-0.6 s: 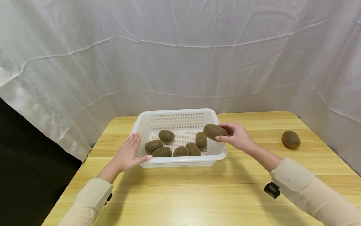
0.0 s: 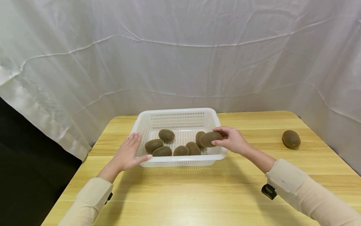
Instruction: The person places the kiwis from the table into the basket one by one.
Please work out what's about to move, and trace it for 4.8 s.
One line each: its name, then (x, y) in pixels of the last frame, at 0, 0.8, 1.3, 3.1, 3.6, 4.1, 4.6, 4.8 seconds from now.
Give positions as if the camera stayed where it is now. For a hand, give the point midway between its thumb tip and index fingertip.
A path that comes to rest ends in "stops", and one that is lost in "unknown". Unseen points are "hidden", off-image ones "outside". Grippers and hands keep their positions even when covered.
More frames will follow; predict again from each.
brown kiwi: (211, 139) (205, 150) stops
right hand: (214, 137) (225, 132) (241, 132) (284, 132) (293, 134) (296, 140) stops

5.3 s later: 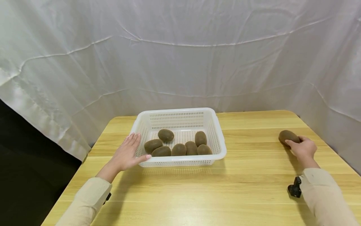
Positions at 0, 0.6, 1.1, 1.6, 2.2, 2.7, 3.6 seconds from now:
brown kiwi: (289, 138) (283, 139) (276, 139) (268, 135) (257, 130) (248, 127) (232, 123)
right hand: (294, 139) (287, 138) (280, 138) (272, 136) (261, 129) (253, 126) (237, 123)

